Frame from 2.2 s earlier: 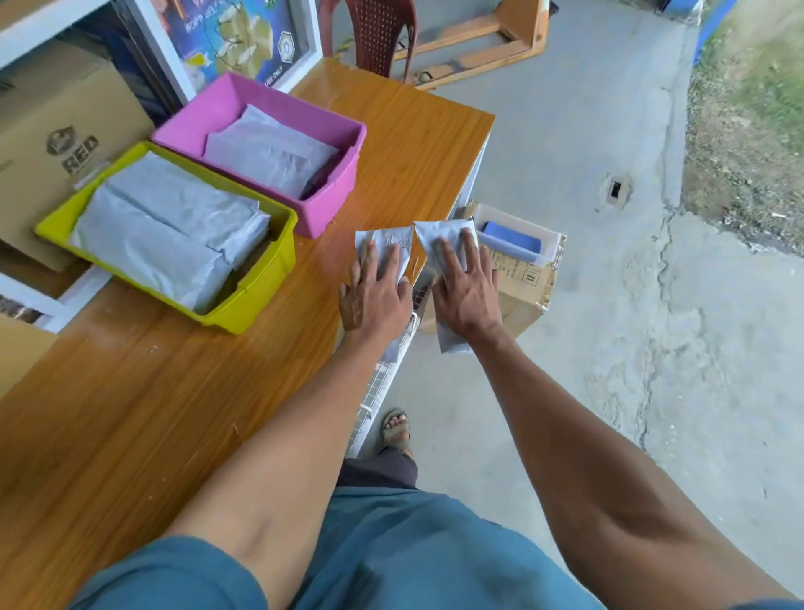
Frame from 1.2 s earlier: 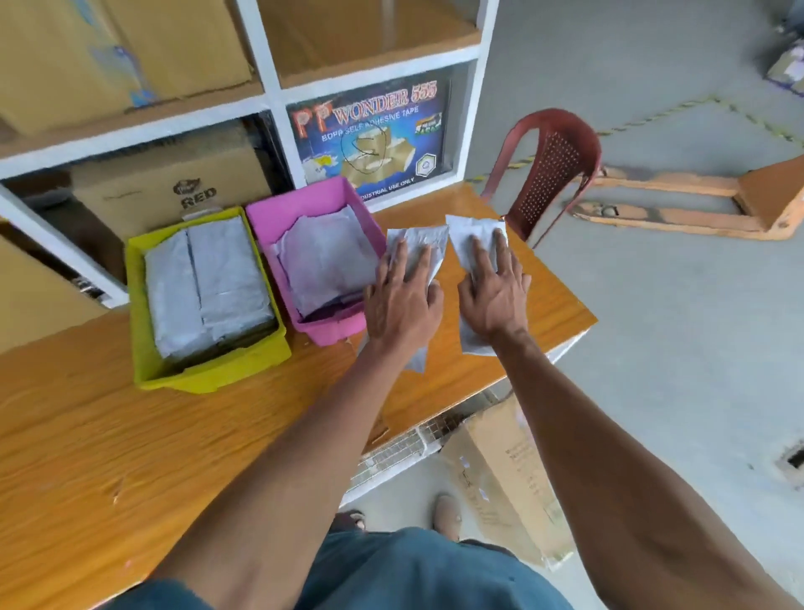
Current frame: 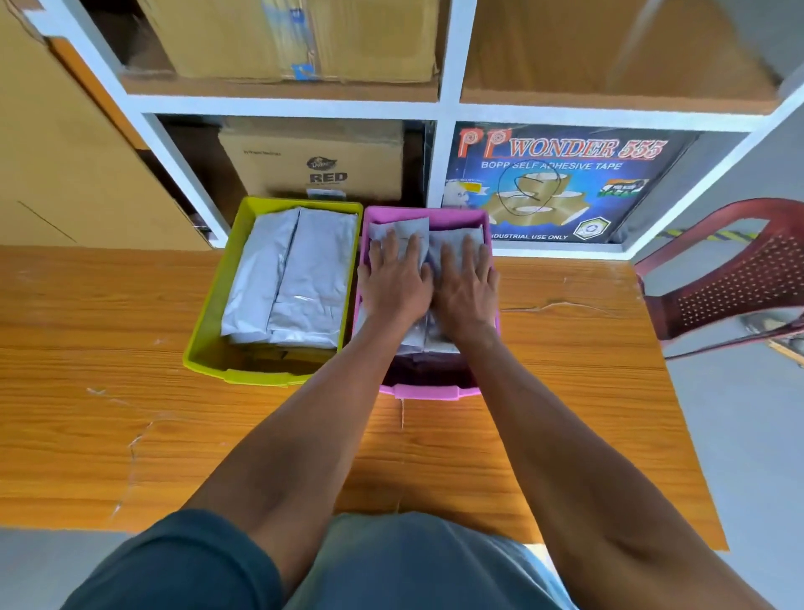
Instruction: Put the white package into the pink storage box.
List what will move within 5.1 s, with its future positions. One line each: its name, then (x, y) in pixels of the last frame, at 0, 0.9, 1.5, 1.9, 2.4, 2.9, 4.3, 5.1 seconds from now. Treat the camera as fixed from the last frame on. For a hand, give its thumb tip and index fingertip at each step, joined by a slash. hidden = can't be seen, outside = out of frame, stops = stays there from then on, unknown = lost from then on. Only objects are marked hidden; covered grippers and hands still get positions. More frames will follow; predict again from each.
white package: (396, 282) (401, 288) (400, 290) (401, 292) (407, 293) (407, 293) hidden hidden
left hand: (426, 264)/(411, 234) (415, 279)/(411, 243) (420, 287)/(416, 260) (420, 287)/(415, 262) (425, 280)/(415, 258) (334, 330)/(323, 315) outside outside
right hand: (435, 284)/(450, 245) (432, 278)/(445, 243) (434, 285)/(441, 254) (434, 285)/(441, 253) (440, 282)/(447, 262) (373, 316)/(365, 296) outside outside

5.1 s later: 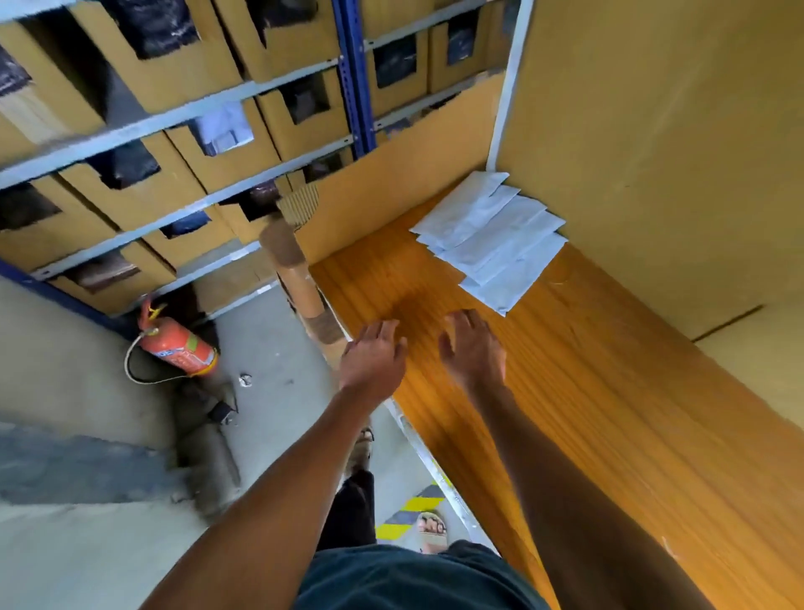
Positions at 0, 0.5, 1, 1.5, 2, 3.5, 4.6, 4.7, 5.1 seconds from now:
white package: (457, 206) (457, 206) (461, 204) (474, 215) (478, 222) (486, 231) (510, 330) (508, 352) (489, 532)
white package: (495, 235) (495, 235) (501, 237) (509, 260) (525, 281) (546, 295) (560, 399) (552, 433) outside
left hand: (402, 336)/(395, 320) (438, 254)/(438, 243) (469, 210)/(470, 192) (486, 217)/(492, 197) (493, 227)/(498, 198) (498, 237)/(520, 207) (514, 339)/(552, 306) (514, 364)/(556, 337) (482, 564)/(547, 574)
right hand: (444, 333)/(449, 319) (467, 260)/(480, 252) (474, 221)/(493, 209) (505, 247)/(516, 232) (505, 263)/(534, 238) (527, 275)/(561, 254) (539, 372)/(592, 364) (533, 403)/(591, 404) outside

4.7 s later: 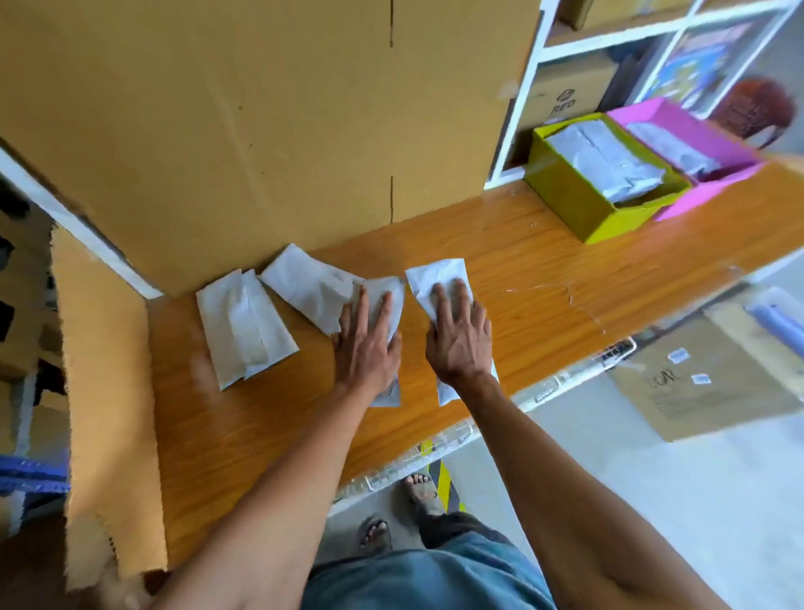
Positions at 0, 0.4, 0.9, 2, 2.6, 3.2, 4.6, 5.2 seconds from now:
white package: (379, 337) (515, 395) (691, 442) outside outside (717, 141) (655, 158) (646, 165)
white package: (448, 327) (589, 419) (782, 507) outside outside (739, 141) (673, 157) (669, 157)
left hand: (397, 333)/(387, 293) (539, 402)/(546, 356) (717, 453)/(739, 409) outside outside (736, 125)/(704, 113) (672, 135)/(646, 129) (661, 144)/(643, 133)
right hand: (433, 328)/(443, 289) (575, 414)/(602, 381) (779, 503)/outside outside outside (742, 130)/(736, 113) (664, 147)/(660, 127) (663, 145)/(655, 129)

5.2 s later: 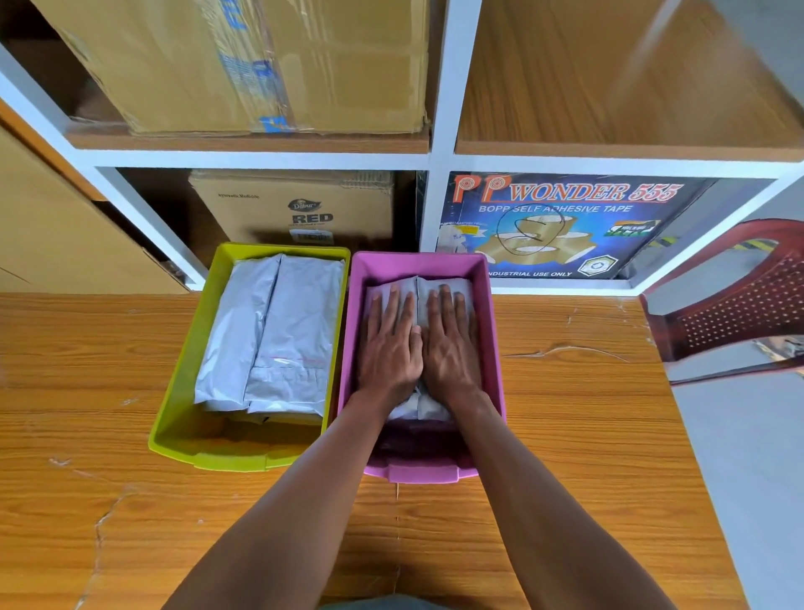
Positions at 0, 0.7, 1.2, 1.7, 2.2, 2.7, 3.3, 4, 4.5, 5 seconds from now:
left hand: (414, 328)/(407, 296) (414, 332)/(411, 298) (413, 324)/(406, 297) (331, 380)/(317, 349) (136, 537)/(126, 502) outside outside outside outside outside
right hand: (424, 330)/(440, 295) (424, 334)/(438, 299) (427, 326)/(441, 292) (380, 366)/(384, 338) (217, 519)/(209, 488) outside outside outside outside outside

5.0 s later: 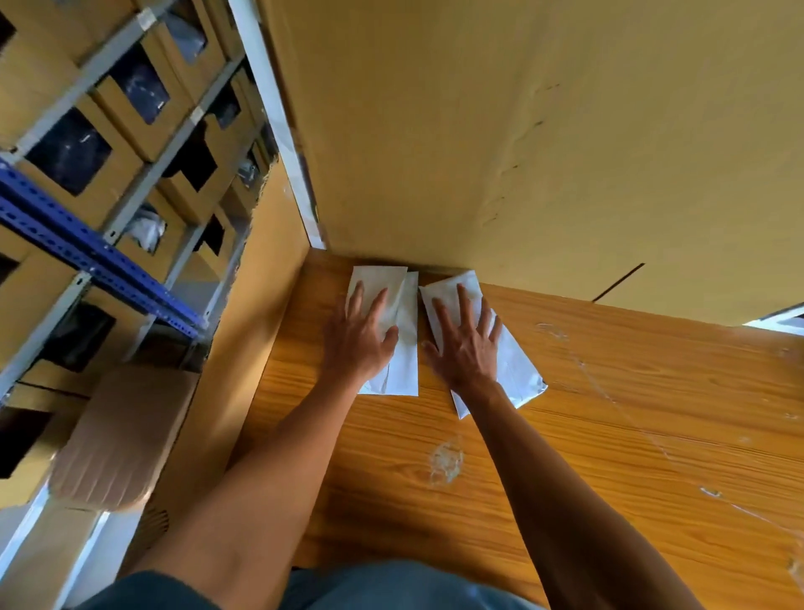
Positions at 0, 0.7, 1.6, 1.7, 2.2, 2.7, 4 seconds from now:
white package: (372, 326) (381, 328) (406, 330) (422, 334) (553, 429) outside outside
white package: (467, 340) (467, 342) (495, 354) (509, 363) (643, 495) outside outside
left hand: (396, 328)/(383, 290) (409, 334)/(400, 291) (439, 346)/(427, 288) (455, 354)/(444, 292) (582, 466)/(599, 400) outside outside
right hand: (426, 345)/(439, 303) (436, 334)/(440, 300) (472, 355)/(475, 309) (485, 362)/(489, 315) (621, 480)/(652, 431) outside outside

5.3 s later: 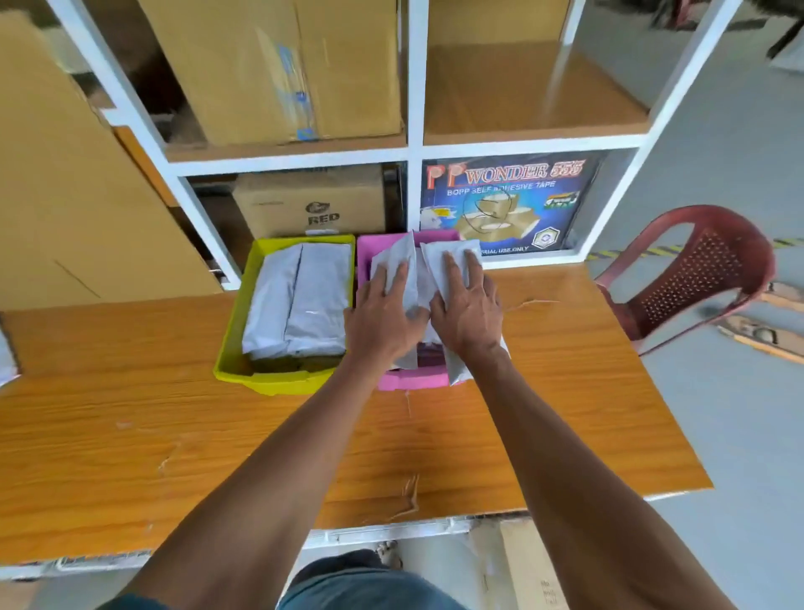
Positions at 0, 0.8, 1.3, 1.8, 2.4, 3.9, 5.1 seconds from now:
white package: (394, 299) (393, 283) (395, 289) (394, 295) (395, 295) (373, 308) hidden
white package: (461, 308) (444, 280) (440, 281) (438, 289) (439, 292) (416, 305) hidden
left hand: (422, 307)/(401, 262) (404, 273)/(392, 249) (404, 286)/(394, 256) (409, 287)/(403, 265) (407, 292)/(403, 264) (160, 458)/(152, 430) outside
right hand: (437, 301)/(451, 259) (415, 266)/(425, 246) (422, 265)/(425, 245) (419, 289)/(425, 256) (420, 293)/(422, 265) (204, 432)/(198, 413) outside

